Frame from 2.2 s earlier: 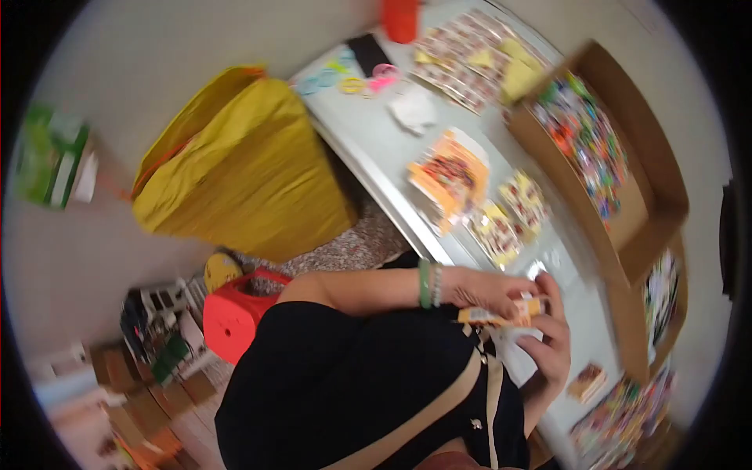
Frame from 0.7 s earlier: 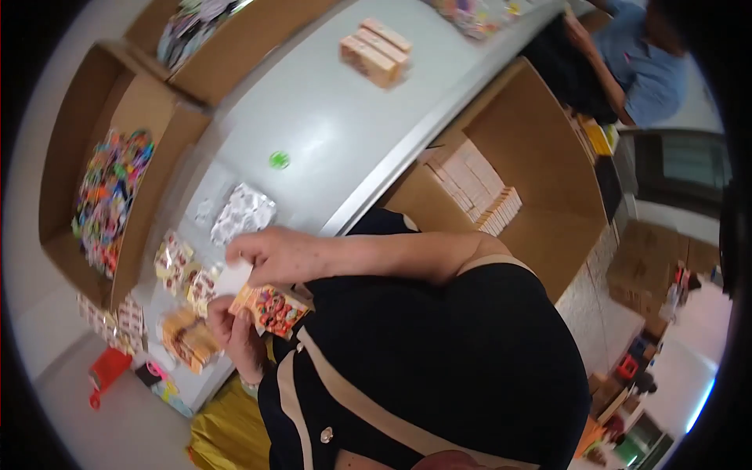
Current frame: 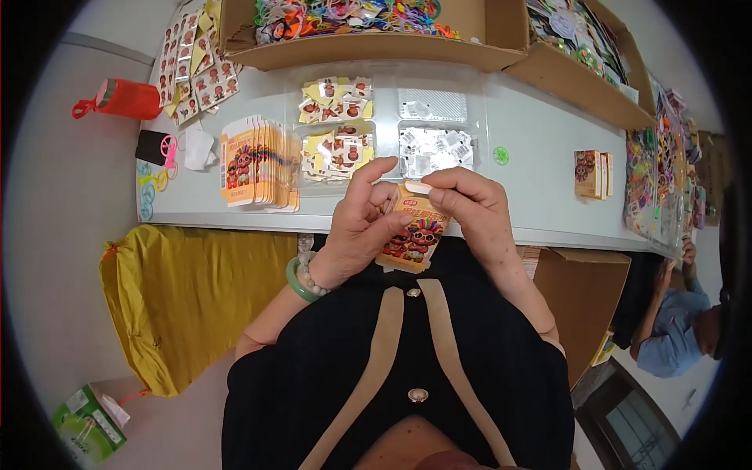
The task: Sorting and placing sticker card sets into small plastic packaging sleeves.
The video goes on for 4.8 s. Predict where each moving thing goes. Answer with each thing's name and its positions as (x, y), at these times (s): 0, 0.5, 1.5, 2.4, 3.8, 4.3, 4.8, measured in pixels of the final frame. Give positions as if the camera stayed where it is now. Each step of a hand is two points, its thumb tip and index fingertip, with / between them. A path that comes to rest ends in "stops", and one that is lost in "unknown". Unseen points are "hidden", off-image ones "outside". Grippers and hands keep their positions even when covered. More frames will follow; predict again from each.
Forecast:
orange cartoon-printed carton: (412, 228) (407, 235) (407, 237) (394, 211) (405, 163) stops
left hand: (408, 217)/(393, 161) (397, 219)/(404, 186) (400, 226)/(396, 177) (366, 160)/(377, 150) (414, 181)/(423, 135) (413, 182)/(422, 142) (415, 189)/(424, 147)
right hand: (433, 197)/(424, 191) (447, 213)/(424, 197) (431, 212)/(418, 199) (421, 206)/(406, 190) (581, 68)/(565, 54) (607, 63)/(607, 58) (628, 53)/(626, 49)

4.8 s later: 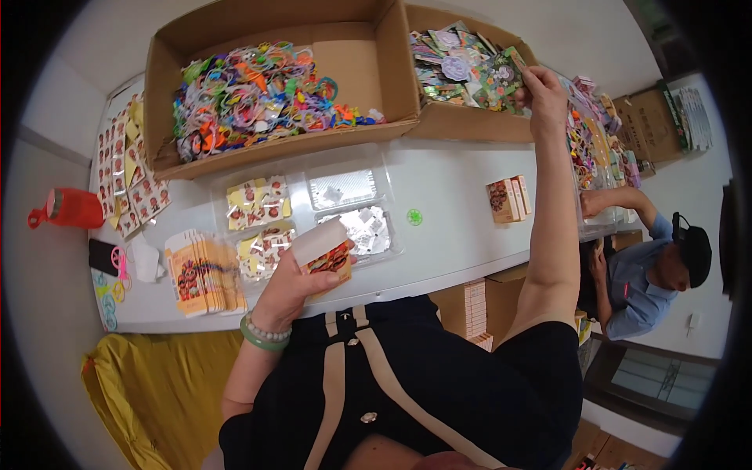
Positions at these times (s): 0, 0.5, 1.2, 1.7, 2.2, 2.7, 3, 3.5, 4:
orange cartoon-printed carton: (325, 257) (330, 259) (288, 273) (283, 268) (278, 256) (284, 244) (291, 249) (306, 264) (300, 275)
green card packet: (519, 65) (337, 238) (282, 265) (278, 264) (270, 248) (280, 241) (288, 245) hidden hidden
small green plastic wheel: (415, 217) hidden hidden hidden hidden (365, 102) (377, 105) hidden hidden
purple plastic ring toy: hidden hidden hidden hidden hidden (339, 99) (337, 99) (300, 258) (301, 273)
left hand: (339, 279)/(341, 234) (345, 286)/(343, 237) (299, 294)/(299, 239) (299, 296)/(300, 245) (279, 274)/(290, 226) (292, 267)/(298, 225) (301, 271)/(306, 231) (323, 295)/(329, 241) (313, 303)/(324, 258)
right hand: (523, 74)/(522, 69) (383, 220)/(370, 213) (416, 226)/(408, 213) (397, 207)/(389, 200) (345, 100)/(349, 94) (336, 98)/(345, 97) (348, 95)/(355, 95) (323, 238)/(326, 231) (344, 260)/(337, 255)

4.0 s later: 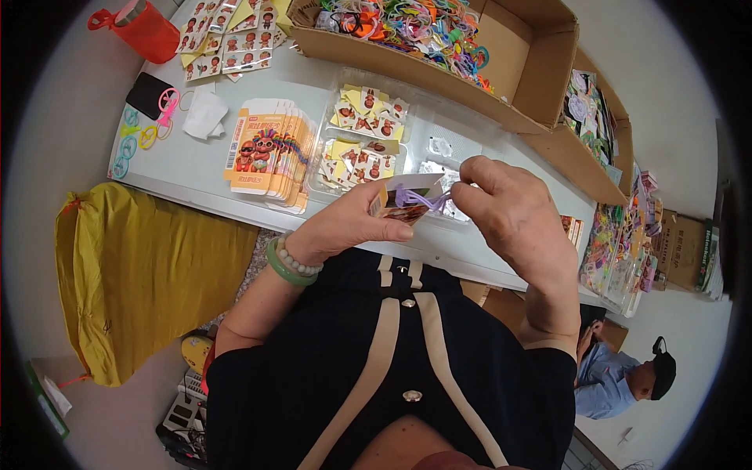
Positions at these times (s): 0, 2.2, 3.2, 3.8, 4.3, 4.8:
orange cartoon-printed carton: (405, 202) (389, 182) (413, 198) (394, 178) (389, 212) (348, 202)
green card packet: hidden (385, 177) hidden (391, 175) (366, 186) (342, 198)
purple plastic ring toy: (421, 200) (390, 189) hidden hidden hidden hidden
small silver sachet: hidden (460, 190) (427, 194) hidden hidden hidden
left hand: (416, 235)/(429, 198) (404, 216)/(400, 170) (435, 231)/(441, 184) (409, 214)/(410, 178) (397, 253)/(408, 215) (364, 233)/(367, 192)
right hand: (473, 208)/(472, 200) (466, 190)/(463, 181) (457, 195)/(457, 183) (467, 190)/(464, 187) (462, 182)/(461, 179) (421, 152)/(422, 148)

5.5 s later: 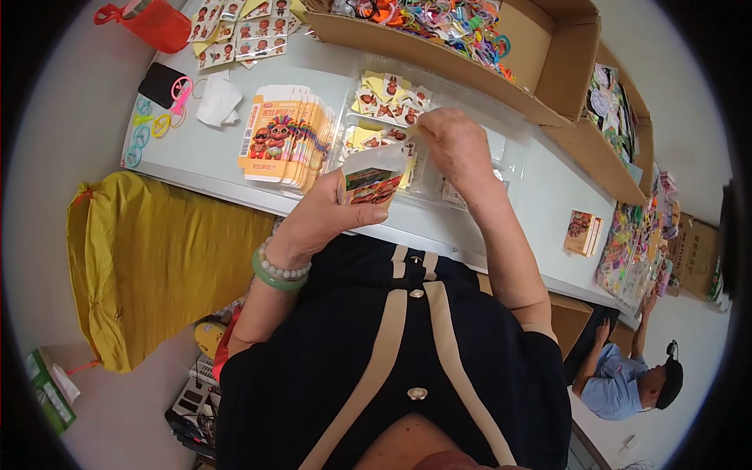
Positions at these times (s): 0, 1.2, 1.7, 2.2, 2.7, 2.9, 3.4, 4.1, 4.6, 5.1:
orange cartoon-printed carton: (374, 182) (409, 192) (415, 195) (409, 197) (421, 176) (415, 164) (415, 159) (421, 158) (434, 153) (425, 179)
green card packet: hidden (395, 189) (399, 191) (395, 194) (405, 169) (397, 161) hidden hidden hidden hidden
small yellow-backed cartoon sticker: (411, 132) (417, 190) (422, 190) (420, 193) (431, 170) (424, 160) (420, 154) (426, 154) (437, 151) hidden
red plastic ring toy: hidden hidden hidden hidden hidden hidden (508, 50) (523, 52) (498, 119) (433, 171)
teal plastic toy: hidden hidden hidden hidden (505, 46) (505, 46) (532, 62) (555, 65) (556, 104) hidden
left hand: (391, 214)/(390, 176) (424, 230)/(433, 186) (425, 230)/(431, 189) (422, 233)/(428, 189) (433, 211)/(435, 168) (430, 200)/(430, 153) (428, 188)/(430, 156) (433, 188)/(433, 158) (446, 187)/(444, 150) (439, 216)/(446, 176)
right hand: (428, 133)/(424, 124) (486, 209)/(482, 198) (488, 189)/(489, 185) (502, 189)/(501, 183) (533, 108)/(532, 95) (514, 64)/(505, 43) (514, 57)/(518, 57) (536, 45)/(537, 46) (525, 102)/(506, 88) (464, 166)/(450, 153)

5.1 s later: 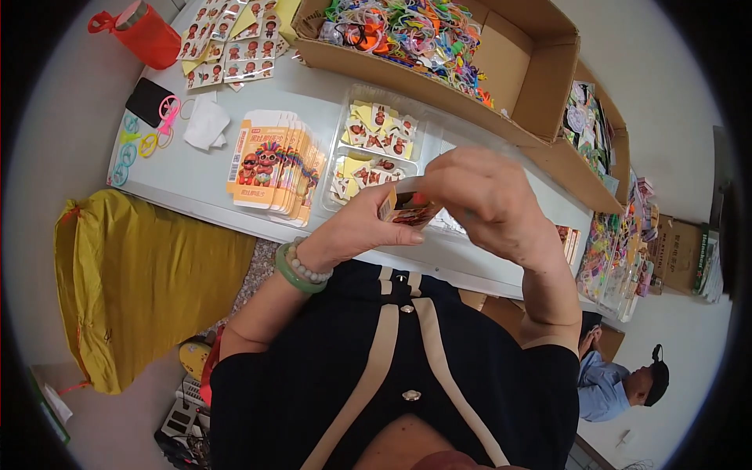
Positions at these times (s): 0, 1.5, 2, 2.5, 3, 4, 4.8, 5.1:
orange cartoon-printed carton: (409, 204) (414, 201) (407, 197) (413, 208) (423, 266) (410, 266) stops
teal plastic toy: hidden (449, 172) (406, 189) (418, 209) (431, 265) hidden hidden hidden
left hand: (423, 240)/(429, 200) (423, 232)/(429, 198) (418, 230)/(427, 194) (422, 242)/(432, 202) (427, 284)/(432, 254) (404, 243)/(412, 234) (406, 253)/(412, 246) (401, 246)/(410, 244)
right hand: (448, 193)/(434, 183) (468, 191)/(472, 165) (440, 210)/(432, 192) (469, 204)/(455, 194) (440, 256)/(429, 249) (426, 247)/(415, 235) (426, 253)/(422, 249) (423, 247)/(419, 245)

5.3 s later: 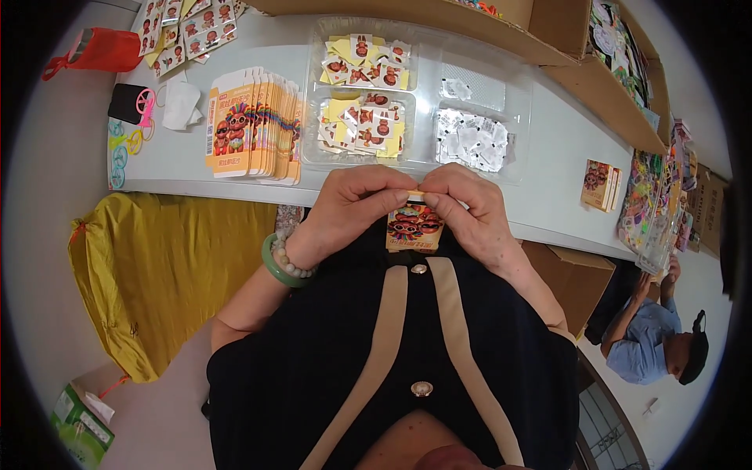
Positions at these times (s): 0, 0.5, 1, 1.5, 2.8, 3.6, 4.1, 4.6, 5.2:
orange cartoon-printed carton: (414, 223) (414, 226) (492, 172) (588, 173) stops
orange cartoon-printed carton: (228, 127) (228, 127) (228, 127) (228, 127) (366, 142) (403, 196) (398, 172) (385, 193) (411, 171)
left hand: (402, 197)/(414, 189) (403, 210)/(413, 192) (406, 178)/(416, 159) (241, 131)/(209, 107) (333, 148)/(349, 134) (413, 201)/(418, 158) (395, 183)/(418, 134) (355, 188)/(439, 156) (382, 128)/(408, 129)
right hand: (431, 197)/(426, 192) (435, 210)/(426, 195) (502, 187)/(521, 144) (592, 167)/(603, 155) (390, 140)/(375, 121) (424, 188)/(426, 157) (422, 177)/(411, 155) (454, 206)/(427, 154) (445, 173)/(424, 146)

